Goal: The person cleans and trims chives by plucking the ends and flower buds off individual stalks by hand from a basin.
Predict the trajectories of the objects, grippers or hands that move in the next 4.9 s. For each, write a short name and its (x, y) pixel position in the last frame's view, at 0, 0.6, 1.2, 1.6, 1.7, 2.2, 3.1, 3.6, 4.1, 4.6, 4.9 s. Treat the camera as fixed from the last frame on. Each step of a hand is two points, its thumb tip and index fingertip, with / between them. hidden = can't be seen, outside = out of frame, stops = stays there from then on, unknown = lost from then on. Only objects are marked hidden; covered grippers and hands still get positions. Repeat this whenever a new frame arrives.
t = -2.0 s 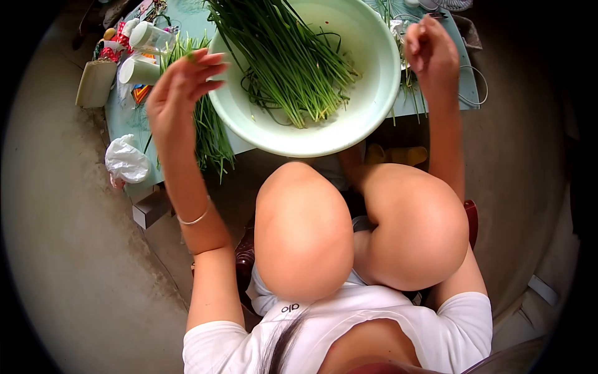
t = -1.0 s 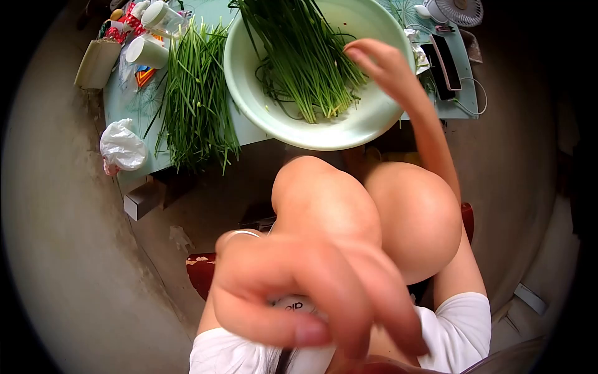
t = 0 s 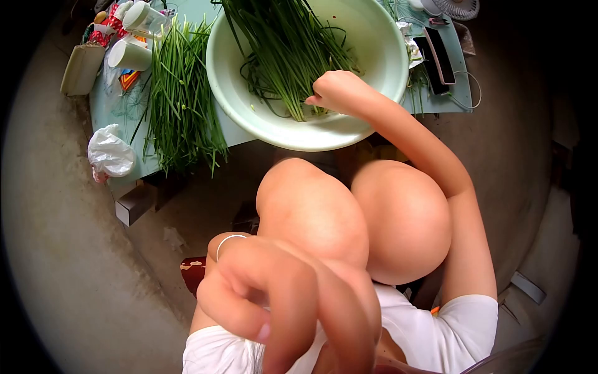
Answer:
chive stalk with several leaves: hidden hidden (305, 32) (323, 36) (312, 29) (277, 44) (326, 15) (351, 14) (336, 31) (333, 40) (337, 44)
left hand: (281, 332)/(272, 366) (279, 340)/(281, 373) (261, 351)/outside (253, 41)/(275, 35) (278, 37)/(299, 34) outside (303, 29)/(321, 41) (344, 15)/(356, 14) (312, 13)/outside (304, 18)/outside (308, 17)/outside
right hand: (314, 104)/(331, 100) (314, 93)/(316, 91) (302, 63)/(294, 63) (329, 73)/(324, 74) (327, 88)/(328, 88) (307, 121)/(315, 117) (359, 46)/(341, 44) (352, 61)/(337, 68) (390, 48)/(347, 57) (384, 60)/(354, 64) (376, 69)/(351, 64)

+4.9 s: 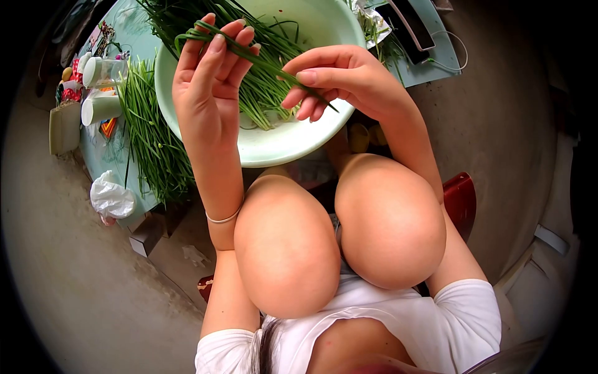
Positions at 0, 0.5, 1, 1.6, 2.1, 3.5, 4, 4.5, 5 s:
chive stalk with several leaves: (256, 60) (260, 61) (246, 61) (235, 61) (236, 40) (256, 24) (294, 41) (285, 42) (273, 42)
left hand: (212, 45)/(212, 21) (217, 50)/(221, 22) (197, 54)/(194, 27) (192, 54)/(187, 30) (248, 60)/(245, 30) (248, 42)/(269, 42) (276, 62)/(277, 47) (259, 62)/(264, 35) (244, 63)/(250, 37)
right hand: (307, 74)/(283, 74) (313, 72)/(294, 73) (333, 73)/(305, 82) (355, 66)/(333, 64) (401, 3)/outside (308, 17)/(288, 12) (323, 21)/(310, 16) (402, 3)/(364, 26) (382, 3)/(353, 23)

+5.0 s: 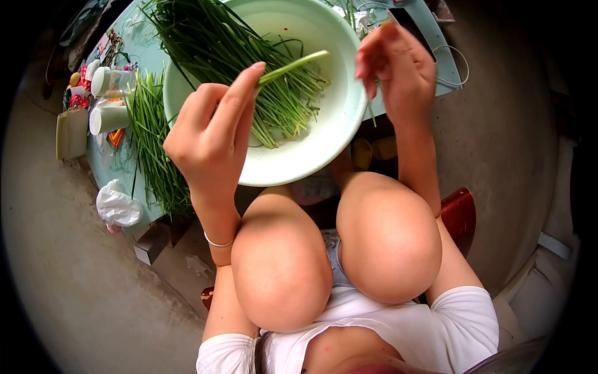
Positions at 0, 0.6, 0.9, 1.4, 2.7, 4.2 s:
left hand: (251, 90)/(257, 67) (40, 176)/(42, 158) (112, 116)/(101, 108) (158, 115)/(161, 89) (245, 130)/(245, 116) (224, 102)/(222, 92)
right hand: (383, 33)/(354, 52) (327, 50)/(317, 64) (328, 56)/(327, 75) (334, 55)/(328, 70) (277, 108)/(285, 110) (280, 114)/(267, 122)

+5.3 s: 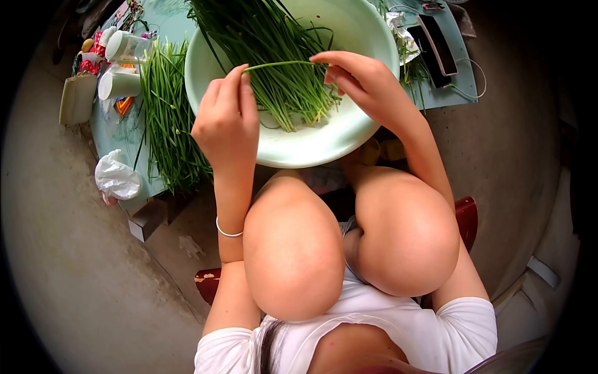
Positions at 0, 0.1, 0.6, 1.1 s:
thin single chive stalk: (282, 63) (284, 67) (281, 69) (268, 68)
left hand: (246, 78)/(244, 69) (247, 80)/(246, 72) (233, 81)/(233, 73) (201, 90)/(201, 80)
right hand: (335, 72)/(318, 60) (340, 71)/(321, 59) (348, 73)/(325, 63) (344, 76)/(328, 67)

